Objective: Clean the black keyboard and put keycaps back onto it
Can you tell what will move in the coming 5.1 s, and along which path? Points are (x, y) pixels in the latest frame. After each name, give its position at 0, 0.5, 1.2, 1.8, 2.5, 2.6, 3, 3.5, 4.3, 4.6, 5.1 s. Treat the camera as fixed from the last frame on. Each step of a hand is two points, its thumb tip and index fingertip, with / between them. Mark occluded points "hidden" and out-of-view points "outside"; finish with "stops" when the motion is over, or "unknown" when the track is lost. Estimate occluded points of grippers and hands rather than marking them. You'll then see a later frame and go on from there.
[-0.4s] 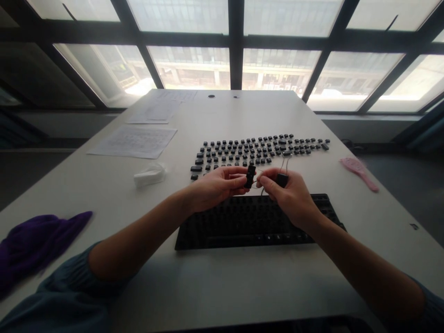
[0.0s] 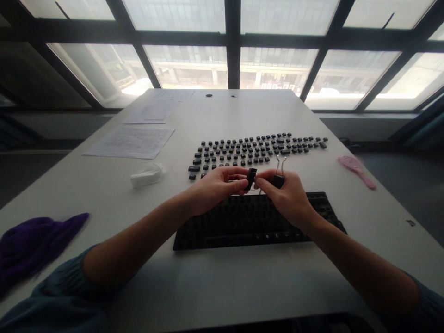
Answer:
left hand: (253, 184)/(256, 176) (254, 185)/(257, 177) (254, 184)/(258, 178) (254, 184)/(258, 178) (256, 191)/(259, 179) (256, 191)/(259, 180) (256, 191)/(259, 181) (257, 193)/(260, 187) (259, 196)/(258, 194) (259, 196)/(260, 193) (259, 197)/(263, 190)
right hand: (254, 180)/(254, 185) (255, 179)/(256, 183) (256, 180)/(256, 183) (255, 181)/(256, 183) (256, 180)/(256, 183) (256, 180)/(256, 183) (256, 181)/(257, 180) (256, 180)/(255, 176) (257, 181)/(258, 182) stops

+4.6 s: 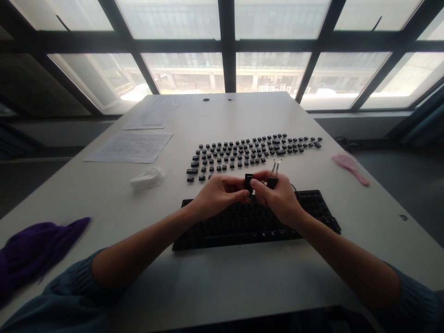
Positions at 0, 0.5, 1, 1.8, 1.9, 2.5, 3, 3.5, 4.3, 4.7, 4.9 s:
black binder clip: (273, 181) (274, 184) (273, 185) (270, 184) (270, 183) (277, 176) (274, 179) (281, 173) (281, 161) (278, 156) (278, 155)
long black keycap: (248, 182) (249, 182) (248, 184) (249, 182) (249, 182) (255, 177) (254, 180) (260, 175) (279, 165) (273, 161) (273, 160)
thin metal stabilizer wire: hidden hidden hidden hidden hidden hidden (248, 187) (179, 175) (167, 185) stops
left hand: (253, 195)/(255, 193) (253, 196)/(258, 190) (252, 197)/(258, 190) (254, 199)/(256, 189) (254, 195)/(255, 190) (254, 195)/(249, 173) (250, 187)/(248, 191) (180, 176)/(178, 175) (165, 191)/(169, 188) (168, 188)/(172, 185) (166, 188)/(170, 183)
right hand: (250, 182)/(252, 182) (250, 182)/(253, 182) (249, 185)/(251, 182) (250, 182)/(250, 181) (249, 182)/(250, 182) (258, 174)/(263, 176) (253, 179)/(257, 177) (261, 171)/(265, 168) (281, 167)/(279, 167) (276, 163)/(273, 160) (274, 162)/(274, 157)

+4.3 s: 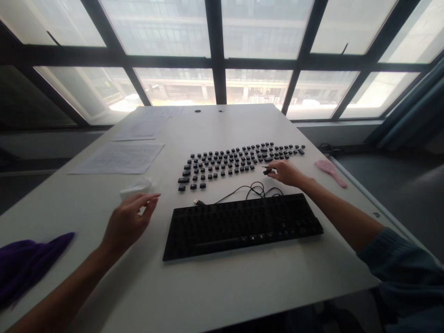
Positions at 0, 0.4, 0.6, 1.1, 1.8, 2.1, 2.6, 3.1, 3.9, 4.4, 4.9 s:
black binder clip: (269, 168) (266, 164) (267, 163) (267, 161) (270, 159) (292, 164) (305, 173) (301, 175) (302, 176) (303, 194) (296, 204)
thin metal stabilizer wire: (159, 195) (162, 194) (161, 193) (159, 192) (153, 201) (151, 205) stops
left hand: (157, 202)/(161, 198) (160, 199)/(164, 195) (157, 198)/(162, 194) (153, 197)/(158, 193) (154, 196)/(157, 189) (228, 215)/(230, 211) (285, 228)/(281, 220) (283, 226)/(285, 224) (283, 224)/(285, 224) (277, 224)/(277, 218) (282, 238)/(277, 225)
right hand: (269, 174)/(268, 173) (265, 170)/(262, 168) (263, 169)/(263, 165) (265, 171)/(262, 168) (265, 166)/(264, 161) (281, 165)/(280, 164) (296, 174)/(292, 174) (294, 175)/(290, 175) (293, 173)/(289, 176) (290, 200)/(290, 203) (286, 213)/(290, 216)

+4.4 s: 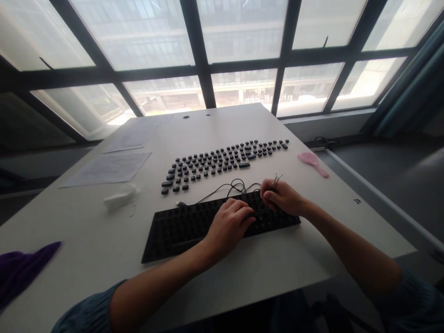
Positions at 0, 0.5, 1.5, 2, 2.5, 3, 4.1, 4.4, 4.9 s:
black binder clip: (274, 187) (271, 198) (265, 205) (271, 194) (273, 197) (270, 190) (295, 170) (305, 163) (303, 163)
small black keycap: hidden hidden hidden hidden hidden (258, 203) (248, 156) (256, 159) (257, 160)
left hand: (254, 219)/(254, 214) (259, 233)/(255, 221) (262, 220)/(261, 220) (261, 222)/(260, 216) (259, 215)/(262, 211) (257, 211)/(263, 208) (250, 162)/(250, 155) (256, 161)/(258, 159) (258, 161)/(257, 156)
right hand: (261, 195)/(264, 198) (261, 208)/(265, 210) (256, 212)/(259, 216) (259, 200)/(264, 206) (261, 203)/(262, 207) (259, 192)/(261, 198) (283, 164)/(282, 174) (294, 156)/(290, 167) (293, 156)/(290, 167)

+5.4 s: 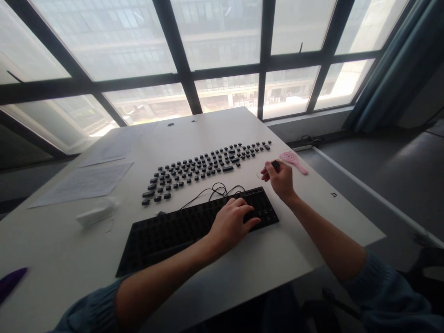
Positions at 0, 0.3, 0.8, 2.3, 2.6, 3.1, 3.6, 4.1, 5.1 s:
black binder clip: (276, 166) (271, 170) (264, 177) (281, 162) (282, 162) (279, 164) (270, 170) (261, 177) (293, 158)
small black keycap: hidden hidden (255, 217) (245, 161) stops
small black keycap: hidden hidden hidden hidden hidden hidden hidden (261, 216) (252, 156)
left hand: (259, 222)/(255, 213) (258, 219)/(256, 214) (257, 218)/(259, 218) (247, 163)/(244, 161) (242, 154)/(243, 156) (263, 220)/(261, 213) (263, 218)/(263, 216) (262, 217)/(260, 217) (253, 158)/(251, 156)
right hand: (266, 161)/(266, 170) (261, 166)/(262, 175) (255, 173)/(255, 183) (274, 157)/(271, 166) (273, 157)/(271, 166) (271, 159)/(270, 168) (260, 166)/(261, 174) (251, 174)/(252, 183) (285, 150)/(280, 160)

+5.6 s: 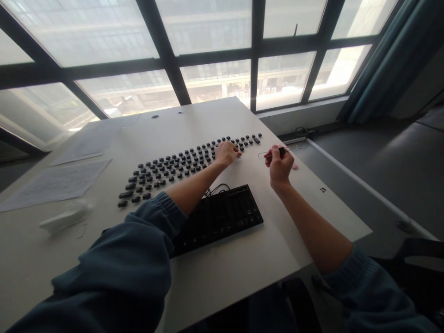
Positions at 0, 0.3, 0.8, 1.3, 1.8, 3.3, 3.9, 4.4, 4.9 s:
black binder clip: (282, 152) (281, 152) (276, 155) (266, 159) (254, 168) (288, 149) (263, 162) (203, 205) (166, 234)
small black keycap: hidden hidden hidden hidden (252, 214) (247, 151) (244, 156) stops
left hand: (241, 154)/(238, 152) (242, 155)/(240, 157) (254, 219)/(252, 212) (254, 217)/(253, 216) (253, 216)/(250, 215) (248, 154)/(246, 155) (146, 192)/(152, 193) (156, 270)/(160, 252) (156, 273)/(162, 261)
right hand: (274, 144)/(270, 154) (274, 144)/(270, 154) (268, 148)/(264, 160) (258, 154)/(256, 164) (244, 164)/(244, 169) (282, 139)/(276, 147) (252, 158)/(250, 163) (190, 209)/(190, 209) (152, 237)/(140, 240)

